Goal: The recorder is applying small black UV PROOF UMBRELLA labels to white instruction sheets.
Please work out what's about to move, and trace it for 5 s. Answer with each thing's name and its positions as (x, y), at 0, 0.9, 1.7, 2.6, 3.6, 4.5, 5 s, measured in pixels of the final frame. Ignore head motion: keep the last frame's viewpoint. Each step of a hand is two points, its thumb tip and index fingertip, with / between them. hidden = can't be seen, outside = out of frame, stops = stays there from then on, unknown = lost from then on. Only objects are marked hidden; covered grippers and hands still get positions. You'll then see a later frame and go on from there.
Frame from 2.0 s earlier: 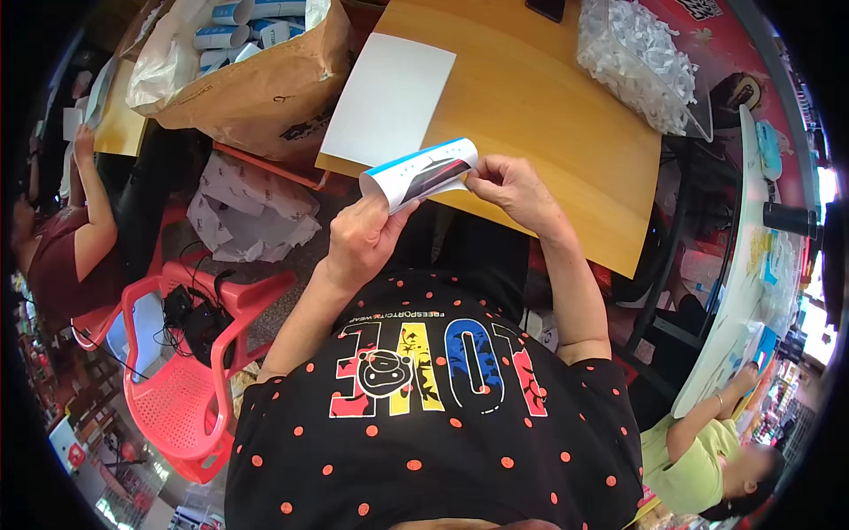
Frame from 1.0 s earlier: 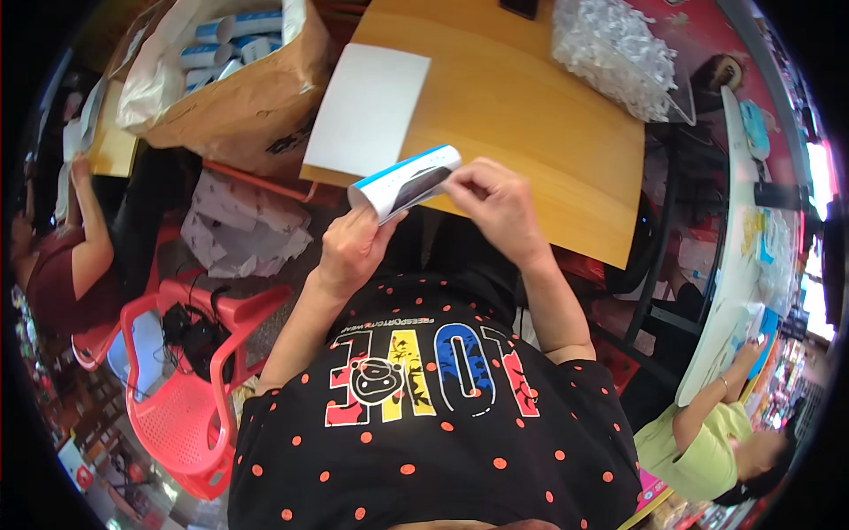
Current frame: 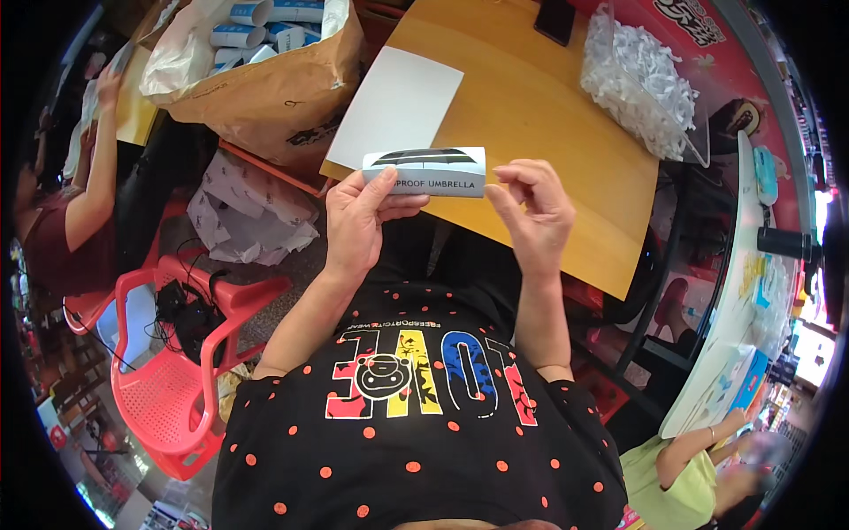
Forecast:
printed paper umbrella sleeve: (424, 172) (436, 182) (421, 186) (224, 56) hidden hidden hidden
printed paper umbrella sleeve: (397, 109) (397, 109) (397, 109) (397, 109) (388, 218) (450, 215) (446, 203)
left hand: (387, 169)/(408, 169) (414, 185)/(428, 181) (387, 185)/(403, 192) (205, 124)/(197, 105) (361, 198)/(377, 176) (413, 242)/(426, 233) (420, 232)/(428, 220)
right hand: (494, 185)/(503, 175) (458, 190)/(464, 171) (468, 191)/(462, 190) (405, 185)/(406, 133) (449, 253)/(449, 246) (508, 216)/(508, 211) (497, 208)/(501, 205)

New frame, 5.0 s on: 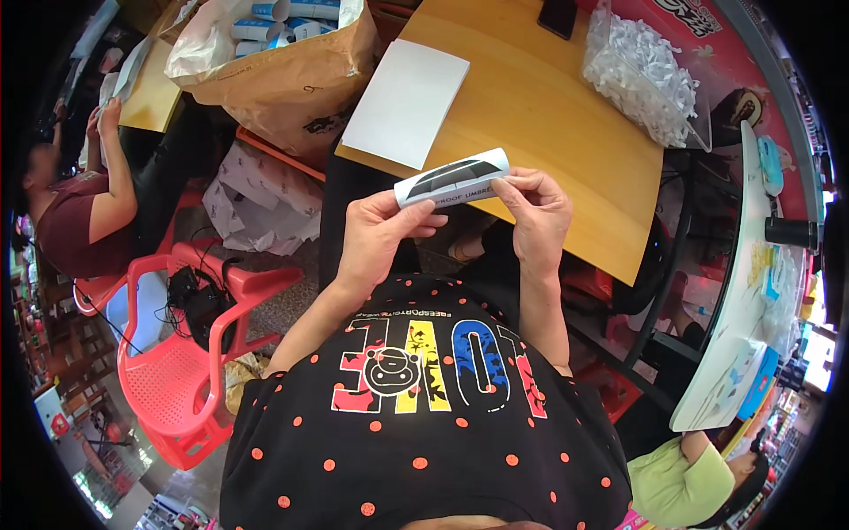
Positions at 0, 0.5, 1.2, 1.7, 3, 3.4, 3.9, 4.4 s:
printed paper umbrella sleeve: (452, 182) (440, 173) (444, 173) (444, 179) (440, 179) (437, 179) (419, 171) (421, 168)
left hand: (426, 203)/(435, 193) (408, 184)/(420, 176) (410, 180)/(425, 171) (408, 182)/(425, 180) (410, 184)/(426, 180) (413, 187)/(426, 181) (402, 185)/(413, 177) (408, 188)/(416, 173)
right hand: (500, 182)/(504, 179) (489, 170)/(486, 164) (492, 170)/(489, 168) (490, 173)/(489, 170) (484, 176)/(477, 172) (483, 174)/(473, 173) (474, 184)/(478, 162) (470, 191)/(472, 184)

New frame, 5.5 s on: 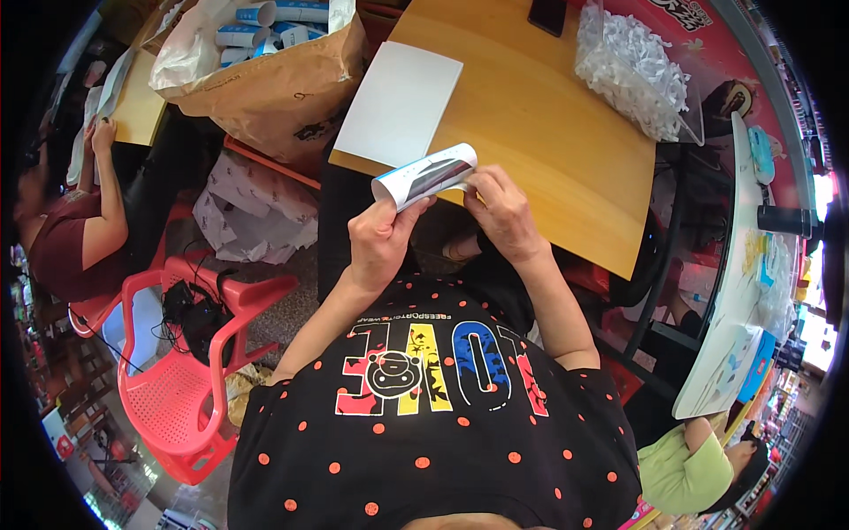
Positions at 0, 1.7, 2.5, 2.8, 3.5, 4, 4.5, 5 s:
printed paper umbrella sleeve: (424, 176) (431, 190) (441, 189) (442, 181) (437, 172) (445, 178) (446, 173) (434, 194)
left hand: (425, 201)/(420, 190) (426, 218)/(424, 201) (437, 212)/(439, 193) (420, 191)/(431, 186) (413, 170)/(425, 168) (429, 182)/(436, 177) (433, 177)/(440, 173) (387, 192)/(389, 200)
right hand: (472, 195)/(472, 185) (489, 187)/(488, 186) (565, 231)/(569, 228) (660, 48)/(670, 44) (494, 171)/(496, 178) (466, 181)/(468, 168) (473, 176)/(469, 165) (477, 197)/(472, 204)

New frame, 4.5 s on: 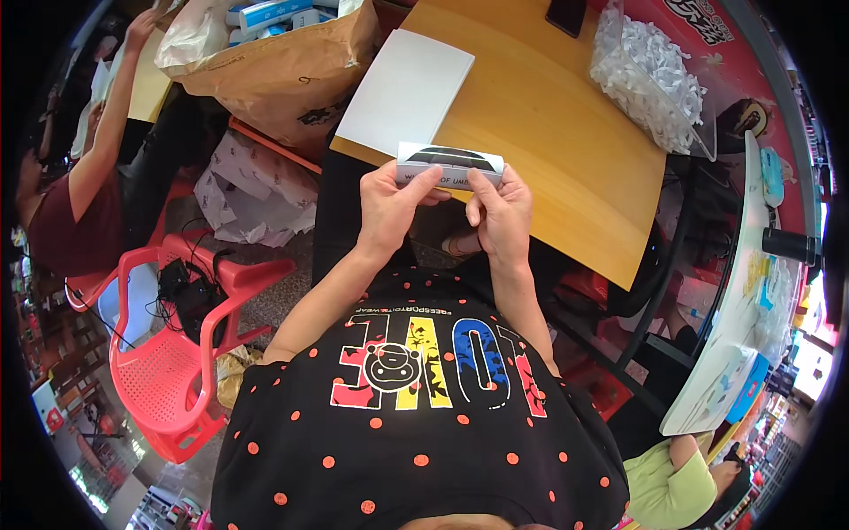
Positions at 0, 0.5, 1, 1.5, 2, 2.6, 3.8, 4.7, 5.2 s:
printed paper umbrella sleeve: (450, 167) (436, 188) (273, 7) stops
printed paper umbrella sleeve: (406, 93) (406, 93) (406, 93) (406, 93) (402, 98) (406, 208) (435, 177) stops
left hand: (435, 171)/(443, 167) (386, 183)/(388, 191) (250, 58)/(249, 42) (315, 178)/(324, 169) (326, 156)/(353, 175) (380, 198)/(397, 176) (400, 196)/(416, 187) (406, 189)/(419, 185) (400, 184)/(416, 178)
right hand: (476, 172)/(473, 161) (479, 195)/(473, 201) (422, 170)/(433, 134) (418, 162)/(417, 147) (419, 168)/(418, 157) (474, 215)/(475, 209) (482, 178)/(483, 177) (472, 174)/(475, 172) (469, 179)/(477, 178)

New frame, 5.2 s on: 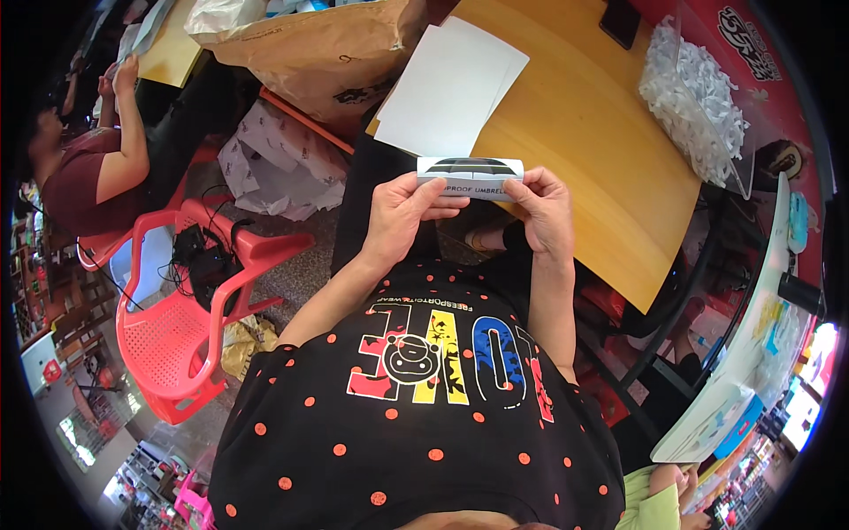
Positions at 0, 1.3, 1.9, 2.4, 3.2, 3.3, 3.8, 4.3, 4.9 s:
printed paper umbrella sleeve: (470, 179) (459, 176) (461, 182) (473, 180) (485, 174) (486, 175) (489, 183) (498, 192) (516, 198)
left hand: (437, 179)/(453, 174) (436, 179)/(447, 175) (445, 200)/(454, 184) (466, 205)/(468, 192) (470, 199)/(476, 178) (470, 199)/(475, 179) (474, 205)/(481, 188) (482, 216)/(492, 201) (493, 219)/(505, 204)
right hand: (507, 182)/(515, 181) (497, 182)/(502, 182) (512, 209)/(517, 203) (516, 219)/(521, 209) (528, 203)/(534, 199) (527, 204)/(533, 200) (545, 197)/(542, 194) (540, 210)/(537, 211) (562, 226)/(560, 230)

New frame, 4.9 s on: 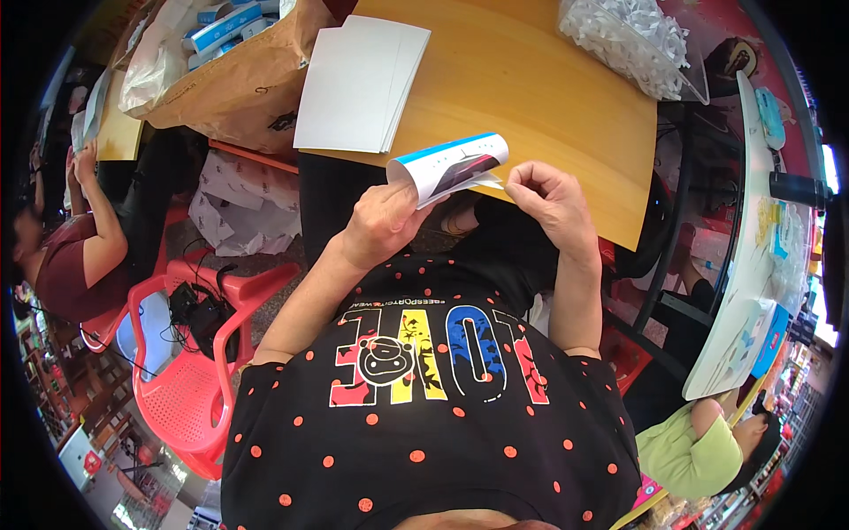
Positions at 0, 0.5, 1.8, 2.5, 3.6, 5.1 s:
printed paper umbrella sleeve: (448, 168) (460, 165) (446, 129) (436, 140) (452, 142) (212, 32)
white adhesive backing strip: (490, 182) (462, 203) hidden hidden hidden hidden
left hand: (435, 196)/(439, 178) (448, 193)/(447, 175) (417, 132)/(432, 127) (412, 142)/(423, 134) (407, 147)/(421, 154) (285, 169)/(316, 162)
right hand: (509, 184)/(509, 188) (481, 220)/(481, 215) (502, 148)/(513, 142) (497, 144)/(505, 131) (504, 152)/(493, 154) (396, 150)/(385, 131)

